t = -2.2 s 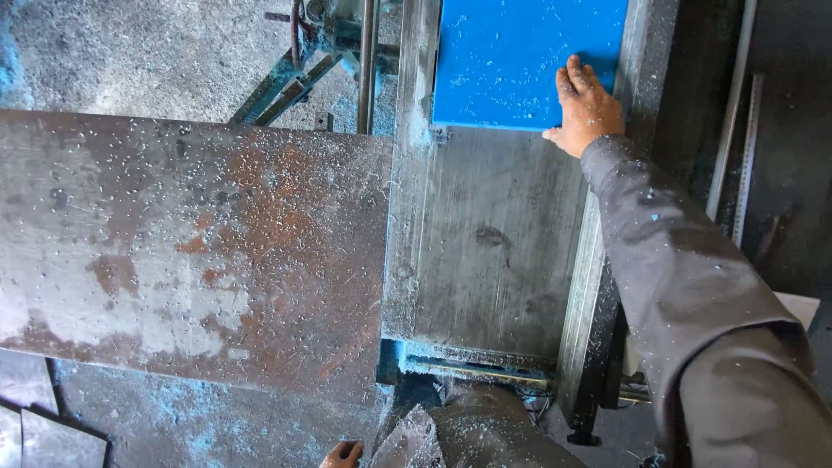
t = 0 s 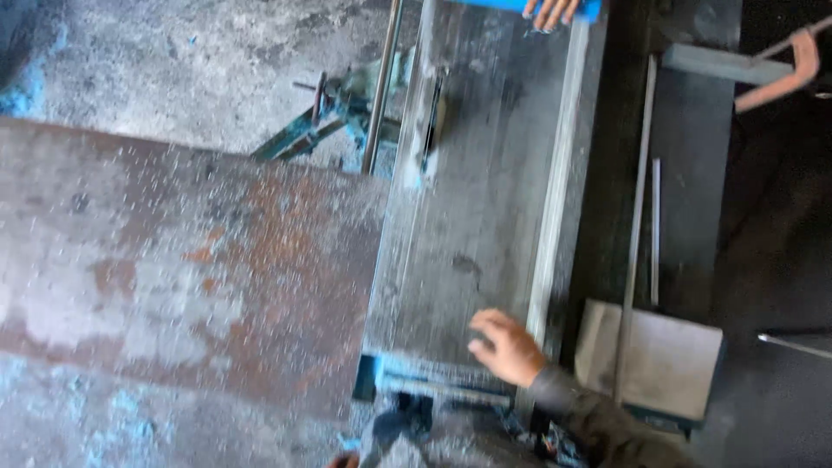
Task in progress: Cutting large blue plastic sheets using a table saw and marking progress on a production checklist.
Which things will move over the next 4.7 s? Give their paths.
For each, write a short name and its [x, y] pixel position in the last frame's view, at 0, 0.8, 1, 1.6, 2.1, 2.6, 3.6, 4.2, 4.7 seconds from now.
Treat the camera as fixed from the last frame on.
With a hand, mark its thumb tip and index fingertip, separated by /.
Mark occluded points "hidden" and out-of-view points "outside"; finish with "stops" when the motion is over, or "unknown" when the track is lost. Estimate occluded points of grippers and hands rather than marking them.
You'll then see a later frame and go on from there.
blue and white pen: hidden [648, 264] [648, 264] [648, 264] [648, 264] [648, 264] [726, 247] [765, 244] [740, 223]
right hand: [475, 341]/[476, 321] [531, 408]/[531, 402] [611, 397]/[609, 396] [653, 250]/[652, 244] [656, 231]/[649, 228] [669, 258]/[681, 244] [722, 254]/[731, 254] [718, 232]/[724, 227] [699, 209]/[710, 205]

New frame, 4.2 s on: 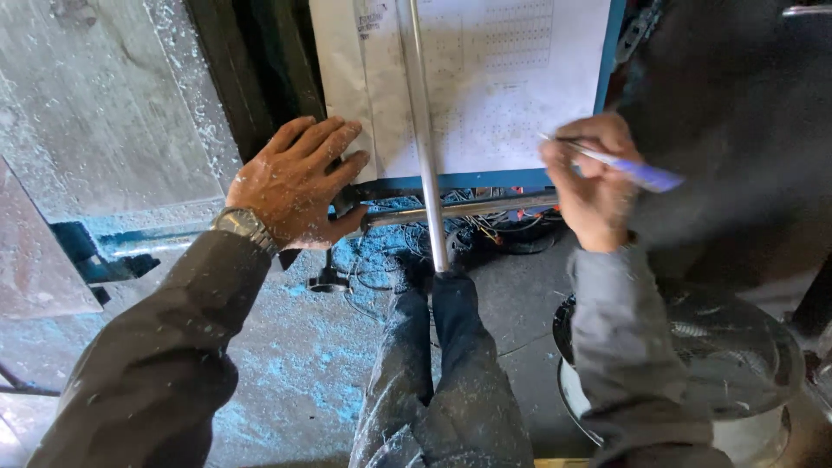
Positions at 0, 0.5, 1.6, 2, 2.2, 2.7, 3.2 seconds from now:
blue and white pen: [611, 160] [589, 122] [584, 113] [586, 116] [618, 123] [559, 132] [536, 119]
left hand: [361, 211]/[356, 154] [362, 212]/[355, 154] [367, 205]/[363, 142] [368, 201]/[364, 140] [368, 196]/[366, 134] [366, 174]/[365, 112] [371, 157]/[362, 115]
right hand: [553, 137]/[566, 128] [542, 96]/[552, 87] [542, 94]/[551, 80] [545, 97]/[553, 83] [558, 96]/[570, 87] [525, 129]/[516, 161] [516, 142]/[514, 159]

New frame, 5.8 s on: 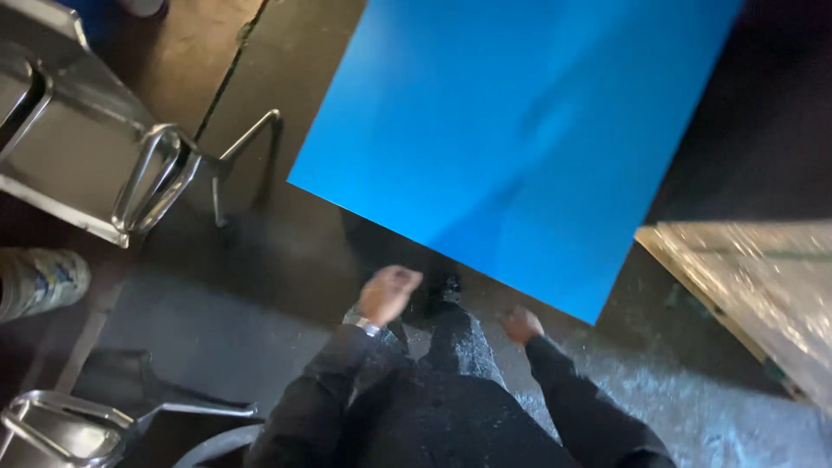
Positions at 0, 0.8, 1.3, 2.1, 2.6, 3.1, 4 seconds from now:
large blue plastic sheet: [520, 117] [541, 115] [588, 72] outside outside [530, 22] [548, 197]
left hand: [422, 279]/[412, 281] [357, 199]/[337, 182] [392, 221]/[383, 223] [355, 265]/[352, 267] [283, 162]/[291, 168] [293, 65]/[302, 82] [434, 110]/[428, 119]
right hand: [498, 322]/[498, 316] [339, 185]/[338, 166] [441, 257]/[453, 254] [472, 231]/[473, 228] [552, 165]/[560, 175] [405, 191]/[387, 190] [341, 156]/[354, 140]

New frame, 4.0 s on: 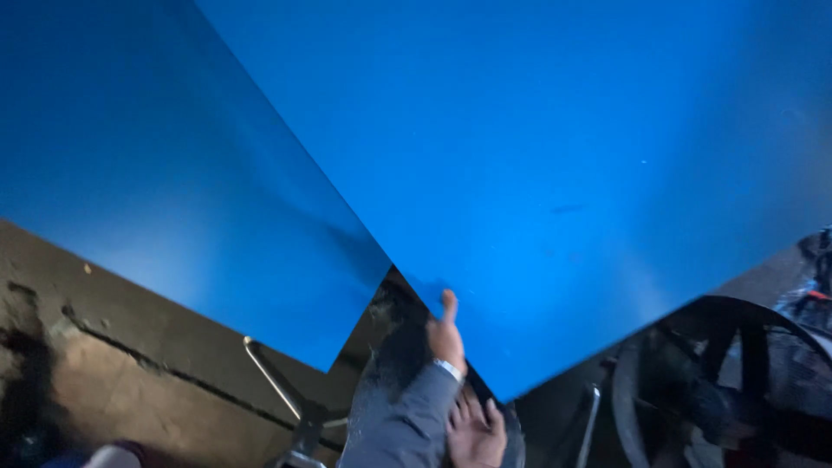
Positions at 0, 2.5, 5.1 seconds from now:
large blue plastic sheet: [546, 137] outside outside
right hand: [511, 396]/[488, 378] [609, 285]/[581, 284] unknown

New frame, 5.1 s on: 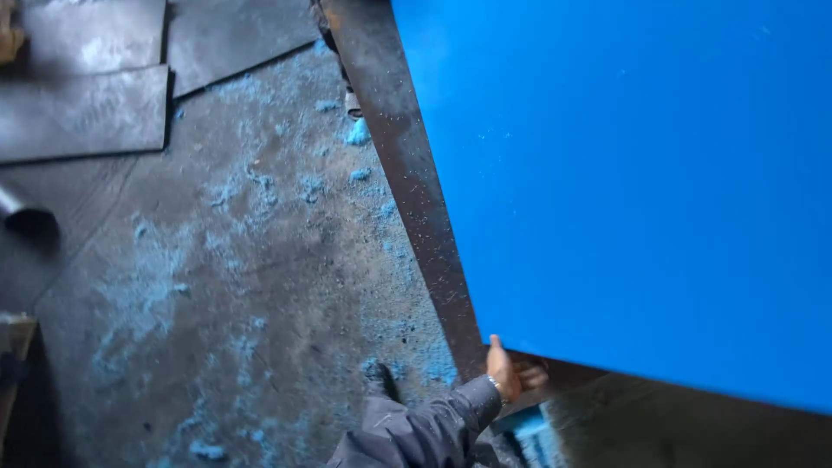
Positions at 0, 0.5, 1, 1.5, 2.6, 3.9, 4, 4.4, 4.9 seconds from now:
large blue plastic sheet: [643, 175] [623, 145] [583, 143] [515, 196] [477, 222] [661, 272] [657, 280] [676, 286] [677, 285]
left hand: [493, 336]/[522, 355] [476, 308]/[506, 303] [411, 364]/[436, 369] [300, 430]/[324, 437] [305, 432]/[323, 432] [441, 312]/[428, 292] [427, 282]/[422, 287] [434, 298]/[416, 287] [444, 278]/[442, 283]

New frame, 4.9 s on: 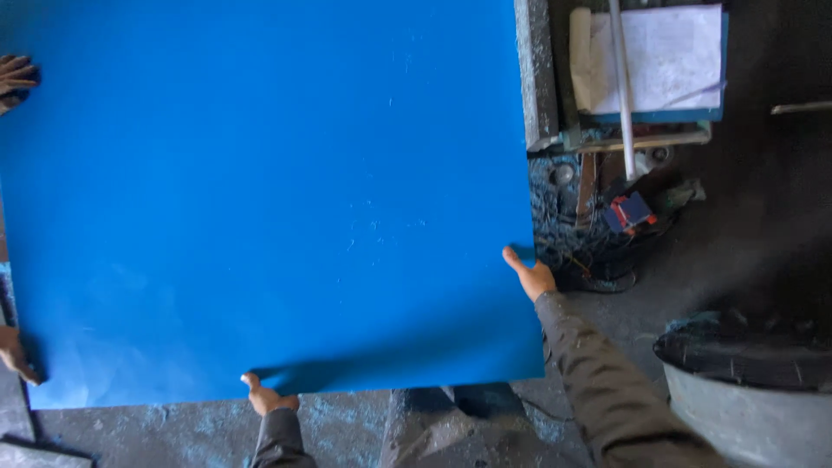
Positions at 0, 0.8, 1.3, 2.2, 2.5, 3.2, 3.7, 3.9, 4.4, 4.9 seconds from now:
large blue plastic sheet: [270, 175] [252, 187] [243, 187] [339, 156] stops
left hand: [241, 374]/[259, 360] [245, 378]/[268, 369] [268, 364]/[279, 387] [549, 250]/[546, 247] [641, 189]/[654, 188] [656, 105]/[648, 97] [639, 95]/[628, 86] [662, 126]/[656, 104] [642, 149]/[621, 113] [638, 159]/[619, 120]
right hand: [511, 253]/[521, 250] [521, 258]/[534, 288] [513, 263]/[538, 259] [594, 267]/[588, 248] [611, 215]/[615, 205] [728, 143]/[693, 152] [692, 157]/[674, 162] [658, 119]/[644, 125] [614, 73]/[584, 82] [609, 68]/[579, 77]

